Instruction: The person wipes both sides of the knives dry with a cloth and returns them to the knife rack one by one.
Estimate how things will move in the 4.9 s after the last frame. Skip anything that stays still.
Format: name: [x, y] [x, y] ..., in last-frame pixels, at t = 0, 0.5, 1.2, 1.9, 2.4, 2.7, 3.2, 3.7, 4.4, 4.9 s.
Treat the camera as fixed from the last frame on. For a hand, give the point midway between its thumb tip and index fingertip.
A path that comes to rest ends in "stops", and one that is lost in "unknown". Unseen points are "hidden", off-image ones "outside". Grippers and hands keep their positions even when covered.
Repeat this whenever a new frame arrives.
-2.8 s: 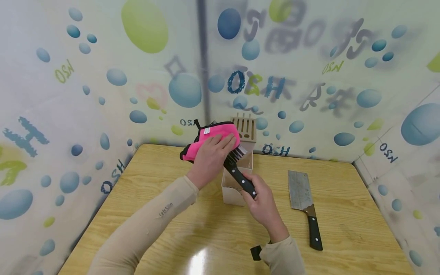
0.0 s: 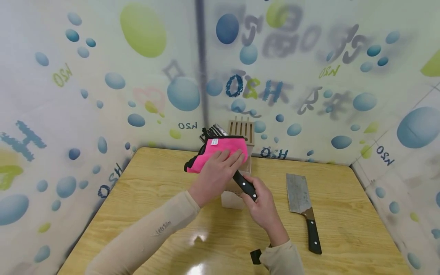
pink cloth with black trim: [217, 151] [217, 152] [218, 159] [225, 163] [223, 156] [221, 150] [216, 137] [208, 127] [208, 127] [212, 132]
black striped cleaver: [234, 173] [237, 169] [233, 143] [236, 141] [234, 137] [245, 165] [242, 154] [238, 155] stops
left hand: [236, 164] [234, 163] [235, 170] [242, 177] [236, 167] [232, 159] [225, 144] [215, 132] [212, 129] [217, 137]
right hand: [238, 185] [240, 183] [242, 180] [246, 177] [246, 176] [248, 175] [251, 175] [254, 176] [248, 179] [246, 180]

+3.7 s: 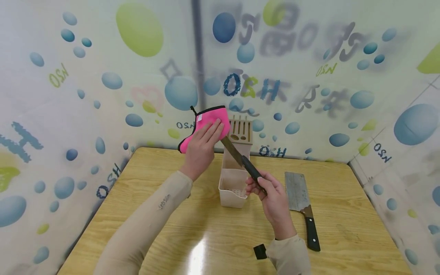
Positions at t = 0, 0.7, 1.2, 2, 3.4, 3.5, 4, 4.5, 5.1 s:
pink cloth with black trim: [206, 126] [205, 126] [210, 131] [217, 142] [225, 155] [225, 156] [228, 160] [228, 156] [225, 150]
black striped cleaver: [236, 154] [235, 156] [236, 153] [240, 155] [238, 134] [238, 134] [240, 137] [239, 135] [247, 167]
left hand: [213, 131] [210, 128] [215, 136] [225, 147] [236, 163] [236, 165] [242, 171] [244, 166] [239, 158]
right hand: [252, 174] [246, 178] [244, 179] [243, 177] [248, 174] [248, 173] [249, 173] [247, 174] [244, 177]

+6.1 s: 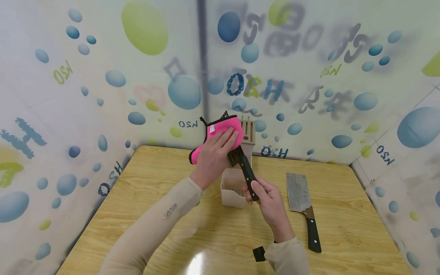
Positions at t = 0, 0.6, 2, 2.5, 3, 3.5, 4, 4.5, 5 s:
pink cloth with black trim: [219, 134] [213, 124] [226, 138] [231, 145] [232, 148] [234, 150] [236, 149] [230, 142] [227, 143]
black striped cleaver: [239, 156] [236, 157] [246, 152] [251, 153] [252, 153] [247, 128] [247, 128] [252, 142] [249, 136]
left hand: [231, 140] [218, 126] [233, 145] [241, 152] [244, 156] [246, 160] [248, 160] [241, 148] [238, 149]
right hand: [245, 183] [243, 184] [247, 179] [249, 176] [250, 172] [249, 168] [255, 160] stops

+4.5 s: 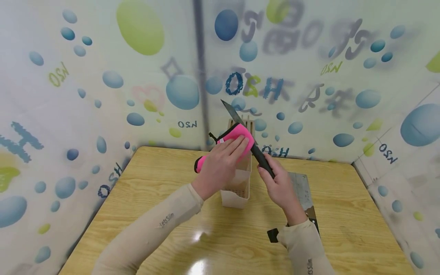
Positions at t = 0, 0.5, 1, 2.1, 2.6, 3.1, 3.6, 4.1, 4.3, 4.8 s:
pink cloth with black trim: [228, 143] [225, 143] [229, 153] [223, 151] [217, 147] [211, 144] [203, 139] [200, 131] [201, 131] [205, 135]
black striped cleaver: [252, 143] [248, 136] [243, 133] [238, 135] [244, 149] [237, 155] [233, 156] stops
left hand: [240, 148] [237, 150] [248, 163] [243, 159] [235, 152] [226, 147] [217, 138] [212, 130] [215, 131] [222, 140]
right hand: [256, 161] [257, 161] [256, 163] [252, 169] [251, 176] [248, 178] stops

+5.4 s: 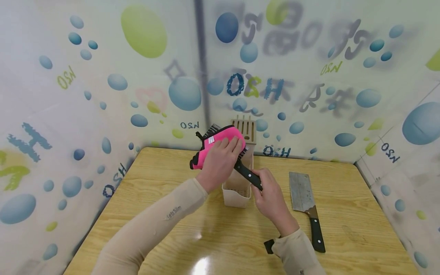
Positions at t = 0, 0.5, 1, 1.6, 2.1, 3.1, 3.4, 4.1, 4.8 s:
pink cloth with black trim: [218, 143] [221, 148] [226, 155] [227, 157] [219, 147] [204, 127] [206, 121] [210, 119] [219, 134]
black striped cleaver: [239, 162] [244, 169] [233, 137] [234, 137] [248, 157] [242, 149] [241, 149] [243, 152] [247, 150]
left hand: [235, 147] [240, 156] [245, 163] [247, 166] [237, 154] [214, 130] [214, 125] [214, 123] [226, 138]
right hand: [248, 178] [250, 177] [253, 174] [254, 173] [255, 174] [259, 174] [260, 175] stops

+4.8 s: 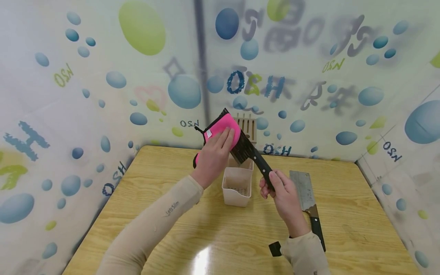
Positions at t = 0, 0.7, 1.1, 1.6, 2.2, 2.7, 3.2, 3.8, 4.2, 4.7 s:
pink cloth with black trim: [219, 133] [220, 138] [213, 138] [198, 144] [187, 159] [184, 167] [186, 174] [185, 179] stops
black striped cleaver: [247, 149] [249, 145] [250, 142] [252, 142] [256, 141] [257, 140] [257, 134] [258, 128] [259, 124] [257, 120]
left hand: [226, 137] [226, 143] [215, 142] [201, 146] [193, 159] [190, 168] [197, 174] [214, 170] [219, 172] [224, 173]
right hand: [263, 174] [265, 171] [271, 167] [273, 163] [276, 161] [276, 157] [277, 147] [278, 136] [279, 126] [274, 116]

